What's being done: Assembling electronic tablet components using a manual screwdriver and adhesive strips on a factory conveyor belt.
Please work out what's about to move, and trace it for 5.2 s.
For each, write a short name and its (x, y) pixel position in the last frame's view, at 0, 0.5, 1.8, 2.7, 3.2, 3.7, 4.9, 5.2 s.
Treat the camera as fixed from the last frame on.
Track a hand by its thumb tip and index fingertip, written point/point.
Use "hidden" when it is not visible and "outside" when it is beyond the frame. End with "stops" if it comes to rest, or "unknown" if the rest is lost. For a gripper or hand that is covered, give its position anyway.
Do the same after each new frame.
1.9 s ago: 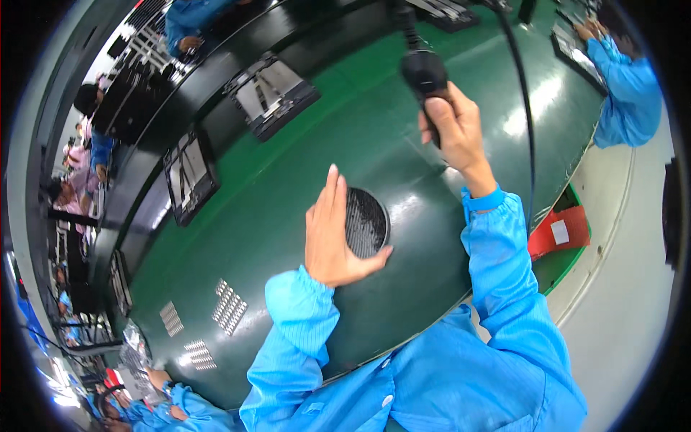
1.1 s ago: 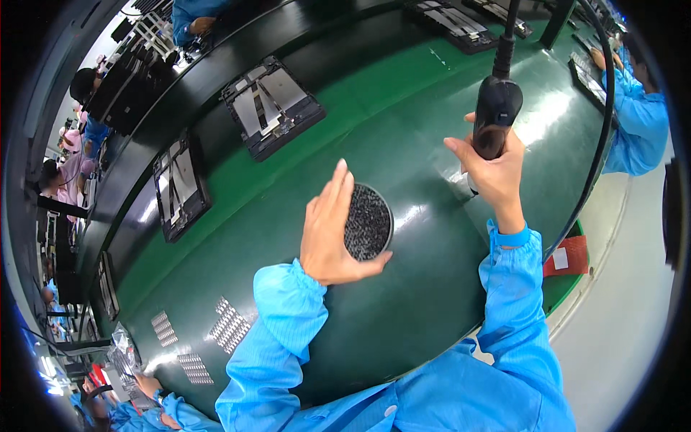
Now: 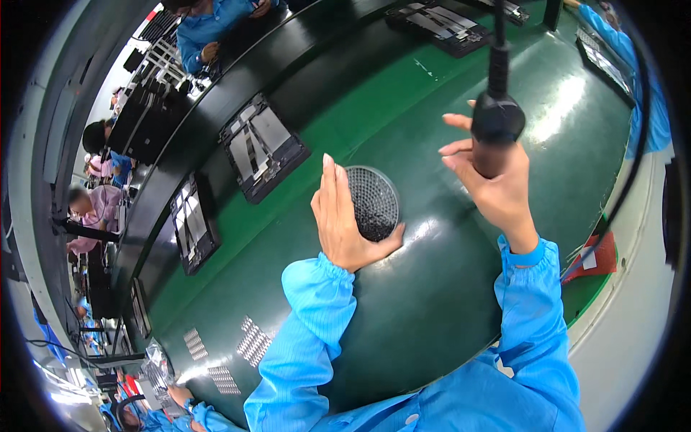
black electric screwdriver: (496, 132) (499, 122) (470, 98) (462, 84) (512, 80) (552, 131) (542, 144) (536, 163)
round perforated screw tray: (367, 203) (394, 188) (487, 228) stops
open black and silver tablet assembly: (262, 147) (262, 147) (256, 146) (359, 227) (401, 284) (398, 284) (404, 281) (404, 281)
left hand: (391, 223)/(339, 164) (389, 168)/(349, 149) (253, 199)/(250, 164) (363, 331)/(348, 306) (359, 329)/(326, 299) (381, 316)/(347, 290) (326, 309)/(322, 300) (350, 305)/(348, 301)
right hand: (450, 158)/(468, 112) (462, 150)/(476, 123) (474, 133)/(486, 101) (463, 119)/(476, 94) (486, 120)/(508, 86) (466, 174)/(484, 144) (474, 163)/(497, 124) (481, 168)/(501, 122)

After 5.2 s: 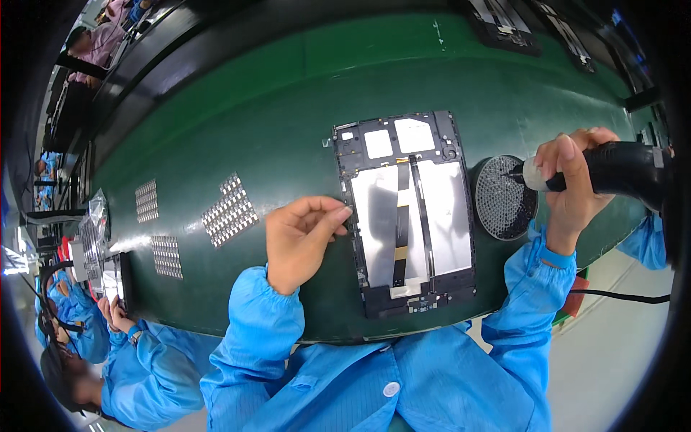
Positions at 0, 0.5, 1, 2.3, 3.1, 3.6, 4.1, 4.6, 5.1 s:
black electric screwdriver: (605, 171) (580, 198) (459, 122) (439, 186) (619, 173) (600, 147) (594, 149) (617, 166) (427, 57)
left hand: (344, 211)/(342, 206) (352, 195)/(347, 191) (361, 193)/(348, 188) (358, 191)/(348, 192) (234, 200)/(224, 185) (237, 193)/(229, 189) (238, 191)/(235, 185) (273, 210)/(276, 203) (258, 181)/(257, 170)
right hand: (564, 144)/(592, 124) (503, 181)/(556, 130) (326, 180)/(349, 130) (320, 197)/(329, 167) (556, 153)/(584, 138) (525, 136)/(551, 125) (521, 138)/(547, 127) (549, 141)/(581, 123) (305, 151)/(327, 89)

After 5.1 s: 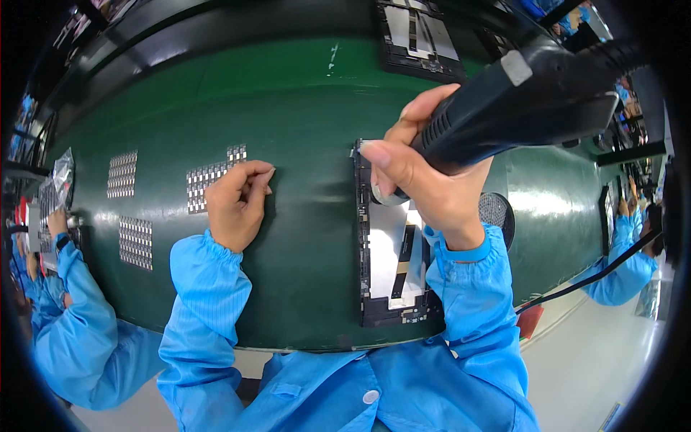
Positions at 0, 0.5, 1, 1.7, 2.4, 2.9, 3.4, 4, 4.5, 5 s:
black electric screwdriver: (502, 110) (495, 131) (500, 144) (494, 133) (490, 157) (499, 176) (489, 178) (493, 179) (498, 181) (491, 181)
left hand: (262, 175)/(264, 163) (360, 225)/(360, 206) (367, 225)/(362, 214) (338, 224)/(334, 214) (331, 221)/(330, 213) (348, 228)/(346, 219) stops
right hand: (369, 153)/(411, 105) (368, 171)/(409, 121) (365, 185)/(405, 131) (366, 166)/(406, 120) (353, 184)/(387, 152) (360, 195)/(412, 153) (353, 200)/(404, 154) (354, 197)/(407, 155) (360, 201)/(415, 153) (355, 199)/(409, 155)

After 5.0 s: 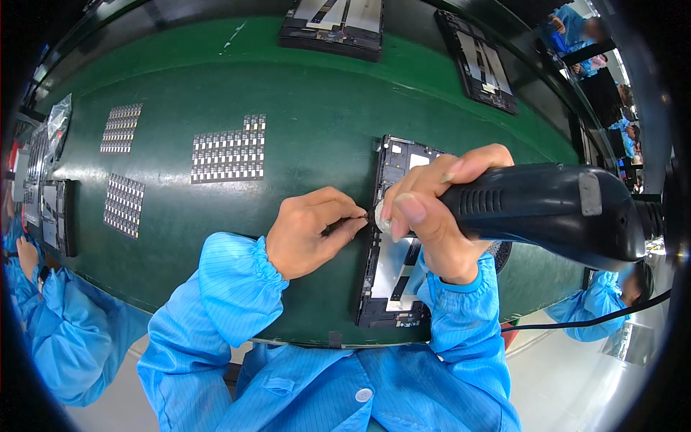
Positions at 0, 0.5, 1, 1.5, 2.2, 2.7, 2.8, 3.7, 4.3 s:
black electric screwdriver: (529, 207) (582, 205) (607, 267) (610, 281) (609, 270) (614, 285) (617, 288) (632, 291) (634, 278)
open black and silver tablet assembly: (404, 233) (418, 232) (423, 183) (418, 134) outside outside stops
open black and silver tablet assembly: (333, 24) (333, 24) (333, 24) (333, 24) (333, 24) (333, 24) outside (468, 9) (501, 240)
left hand: (358, 225)/(359, 213) (373, 330)/(397, 314) (390, 280)/(407, 256) (385, 220)/(398, 192) (156, 31)/outside (222, 49)/(241, 26) (249, 48)/(274, 25) (281, 18)/outside (435, 330)/(448, 317)
right hand: (396, 198)/(457, 166) (486, 168)/(544, 152) (573, 234)/(593, 229) (584, 250)/(599, 245) (606, 253)/(615, 249) (612, 267)/(619, 264) (615, 271)/(621, 267) (621, 252)/(634, 260) (624, 255)/(635, 251)

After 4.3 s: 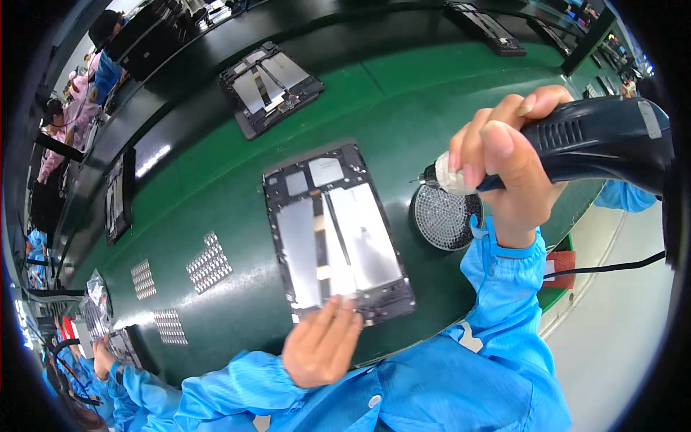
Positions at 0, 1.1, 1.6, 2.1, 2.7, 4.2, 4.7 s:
black electric screwdriver: (567, 143) (349, 190) (341, 188) (351, 202) (348, 233) (523, 143) (519, 128)
open black and silver tablet assembly: (337, 235) (367, 246) stops
left hand: (348, 333)/(351, 318) (310, 259)/(312, 255) (316, 252)/(318, 250) (320, 250)/(313, 254) (308, 253)/(305, 247) (295, 253)/(294, 246) (302, 254)/(302, 246)
right hand: (495, 129)/(530, 96) (276, 248)/(281, 213) (276, 248)/(276, 221) (282, 248)/(280, 224) (284, 263)/(285, 240) (442, 164)/(467, 144) (439, 149)/(462, 129)

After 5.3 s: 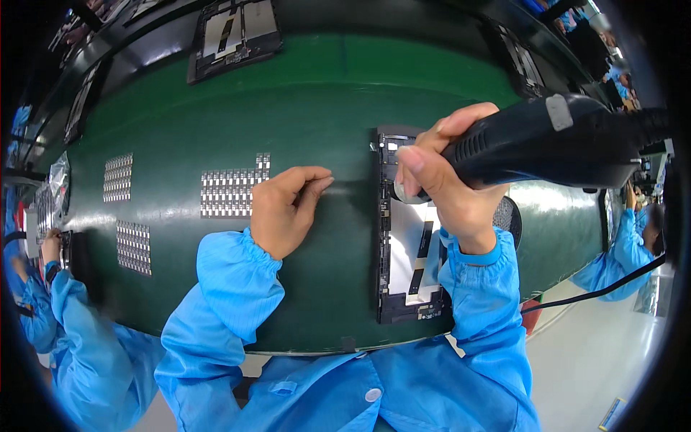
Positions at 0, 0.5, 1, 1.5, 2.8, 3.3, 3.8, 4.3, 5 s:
black electric screwdriver: (524, 144) (527, 160) (525, 182) (594, 213) (595, 215) (597, 213) (600, 216) (600, 188) (560, 149)
open black and silver tablet assembly: (415, 227) (415, 227) (415, 227) (415, 112) (326, 15) stops
open black and silver tablet assembly: (234, 38) (234, 38) (234, 38) (234, 38) (428, 186) (446, 210) stops
left hand: (321, 182)/(323, 172) (308, 180)/(328, 171) (349, 243)/(366, 220) (387, 185)/(400, 160) (356, 266)/(397, 230) (409, 222)/(443, 171) (411, 192)/(416, 179) (422, 195)/(421, 189) (419, 191)/(412, 191)
right hand: (400, 159)/(439, 128) (402, 168)/(444, 136) (390, 180)/(430, 150) (536, 190)/(574, 142) (557, 198)/(573, 191) (556, 196)/(574, 190) (563, 198)/(580, 192) (519, 192)/(560, 168) (462, 170)/(496, 138)

